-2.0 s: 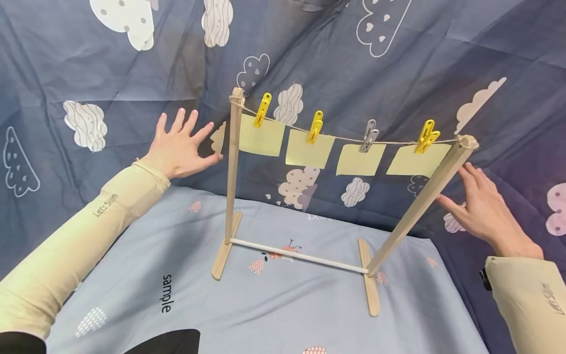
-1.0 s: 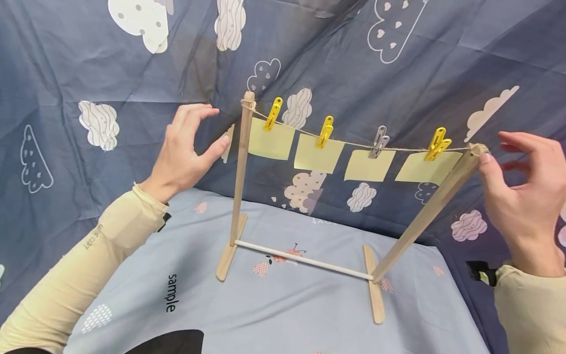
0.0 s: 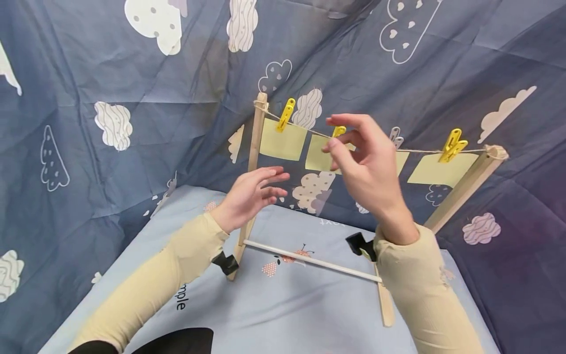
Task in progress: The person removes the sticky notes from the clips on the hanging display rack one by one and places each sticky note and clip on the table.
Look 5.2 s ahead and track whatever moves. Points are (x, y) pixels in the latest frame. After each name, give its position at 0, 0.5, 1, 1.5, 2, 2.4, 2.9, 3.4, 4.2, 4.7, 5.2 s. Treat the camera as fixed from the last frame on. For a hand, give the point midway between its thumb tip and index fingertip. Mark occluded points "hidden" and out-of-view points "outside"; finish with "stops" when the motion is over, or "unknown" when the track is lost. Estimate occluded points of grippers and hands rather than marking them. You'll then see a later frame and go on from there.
yellow sticky note: (283, 140) (283, 140) (279, 141) (278, 142) (277, 142) (278, 141) (277, 141) (279, 142) (278, 144) (273, 148) (273, 160)
yellow plastic clothespin: (286, 115) (286, 115) (286, 114) (284, 115) (284, 115) (284, 114) (284, 113) (286, 110) (290, 104) (296, 108) (316, 121)
left hand: (288, 170) (290, 155) (292, 152) (290, 152) (290, 151) (289, 152) (288, 152) (288, 154) (286, 161) (279, 164) (276, 173)
right hand: (341, 130) (309, 110) (301, 103) (300, 104) (299, 107) (299, 108) (299, 105) (302, 101) (305, 96) (312, 101) (334, 115)

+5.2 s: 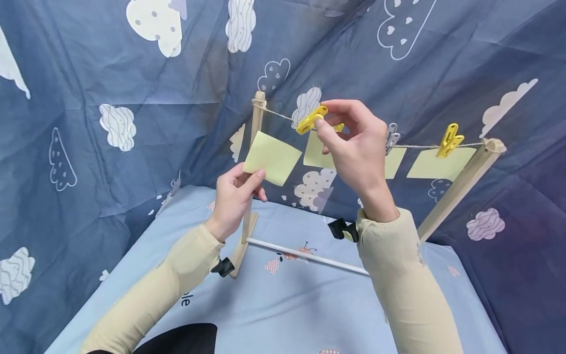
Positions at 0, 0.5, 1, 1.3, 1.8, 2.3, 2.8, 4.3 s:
yellow sticky note: (272, 158) (276, 174) (270, 188) (272, 201) (271, 215) (271, 226) (270, 239) (266, 269)
yellow plastic clothespin: (311, 119) (337, 144) (379, 176) (392, 198) (402, 231) (398, 257) (383, 275) (370, 299)
left hand: (275, 171) (273, 184) (267, 196) (271, 209) (269, 224) (269, 234) (267, 247) (262, 269)
right hand: (329, 112) (357, 141) (399, 169) (410, 190) (416, 221) (409, 246) (392, 265) (376, 294)

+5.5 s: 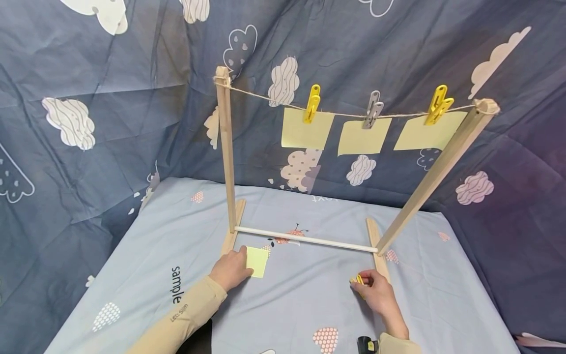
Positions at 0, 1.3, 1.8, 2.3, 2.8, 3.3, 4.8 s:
left hand: (257, 266) (257, 267) (259, 268) (269, 231) (270, 183) (285, 154) (310, 142)
right hand: (366, 281) (374, 271) (378, 257) (390, 221) (390, 176) (356, 119) (326, 87)

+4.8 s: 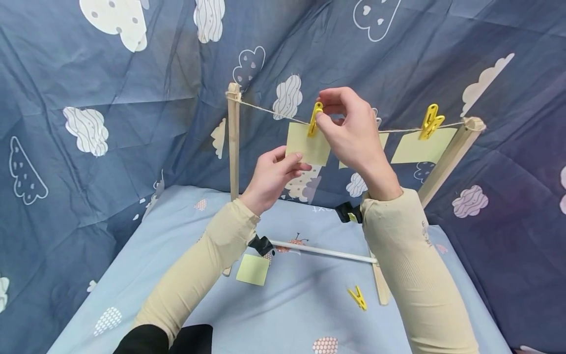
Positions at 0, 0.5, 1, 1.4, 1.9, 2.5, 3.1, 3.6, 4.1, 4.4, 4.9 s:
yellow sticky note: (309, 144) (309, 144) (307, 145) (307, 145) (306, 146) (308, 147) (307, 148) (305, 146) (304, 150) (302, 155) (298, 167)
yellow plastic clothespin: (315, 119) (315, 118) (315, 120) (314, 120) (315, 117) (319, 112) (322, 109) (327, 108) (333, 118) (339, 125) (348, 139)
left hand: (312, 152) (313, 154) (313, 155) (312, 155) (311, 155) (311, 156) (311, 157) (308, 157) (307, 160) (306, 165) (302, 177)
right hand: (329, 103) (329, 105) (329, 108) (329, 107) (330, 104) (335, 99) (340, 96) (346, 94) (355, 105) (361, 113) (372, 129)

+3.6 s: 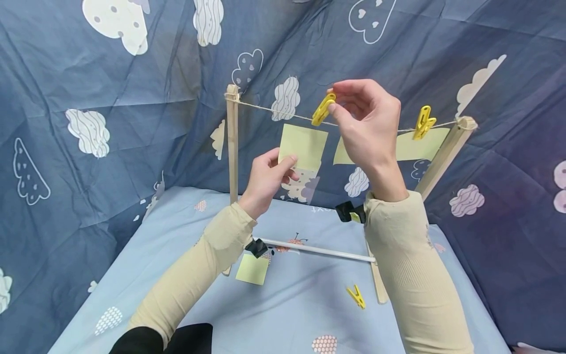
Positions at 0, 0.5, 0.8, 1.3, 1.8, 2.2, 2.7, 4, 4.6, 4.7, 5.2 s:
yellow sticky note: (302, 147) (302, 150) (300, 155) (297, 167) (289, 174) (286, 180) (284, 185) (293, 227) (294, 254) (295, 258) (300, 271)
yellow plastic clothespin: (324, 109) (330, 118) (337, 125) (346, 139) (358, 154) (372, 166) (382, 182) (375, 232) (352, 266) (350, 270) (341, 289)
left hand: (306, 156) (304, 160) (303, 164) (300, 176) (291, 185) (289, 189) (287, 195) (296, 233) (300, 256) (301, 259) (304, 268)
right hand: (341, 95) (349, 105) (355, 112) (366, 128) (379, 144) (395, 157) (406, 172) (394, 225) (369, 258) (367, 262) (354, 279)

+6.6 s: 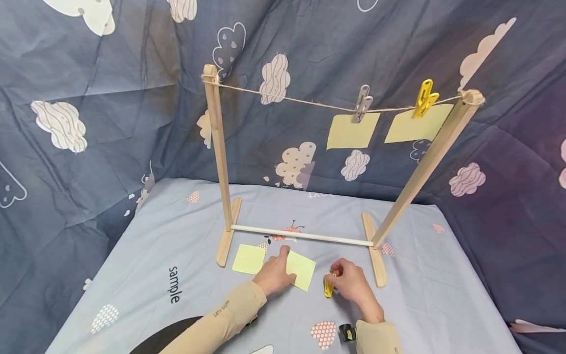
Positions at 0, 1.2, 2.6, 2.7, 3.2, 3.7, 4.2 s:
left hand: (300, 262) (301, 267) (315, 200) (318, 194) (329, 164) (341, 146) (352, 146)
right hand: (339, 275) (343, 269) (392, 180) (393, 170) (395, 109) (382, 90) (379, 89)

